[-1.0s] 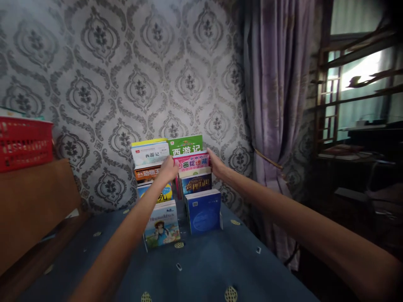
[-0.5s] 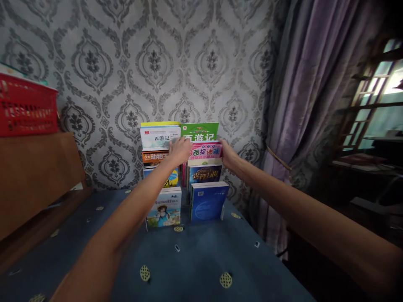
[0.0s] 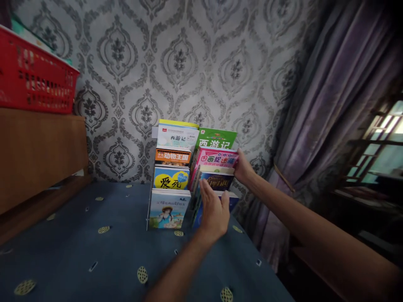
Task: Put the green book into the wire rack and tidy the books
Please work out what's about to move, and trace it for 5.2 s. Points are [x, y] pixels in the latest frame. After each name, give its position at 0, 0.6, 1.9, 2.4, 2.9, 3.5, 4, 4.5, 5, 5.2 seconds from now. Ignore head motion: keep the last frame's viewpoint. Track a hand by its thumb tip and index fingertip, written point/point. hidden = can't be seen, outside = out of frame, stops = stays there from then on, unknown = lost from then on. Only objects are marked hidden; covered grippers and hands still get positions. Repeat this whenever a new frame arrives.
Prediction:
left hand: [225, 194]/[205, 180] [208, 178]/[193, 171] [207, 193]/[200, 175] [212, 206]/[203, 189] [219, 195]/[217, 179] [217, 233]/[216, 207] [203, 237]/[200, 214] [175, 241]/[182, 226] [146, 224]/[145, 208] [153, 217]/[149, 199]

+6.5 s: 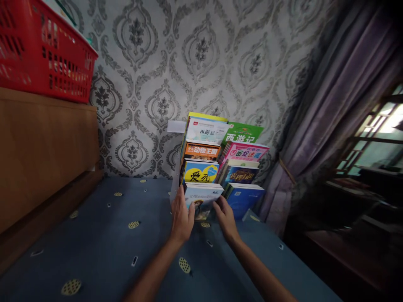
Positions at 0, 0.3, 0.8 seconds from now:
left hand: [191, 203]/[182, 186] [192, 202]/[183, 186] [186, 182]/[177, 171]
right hand: [212, 201]/[211, 195] [210, 202]/[210, 195] [223, 184]/[219, 177]

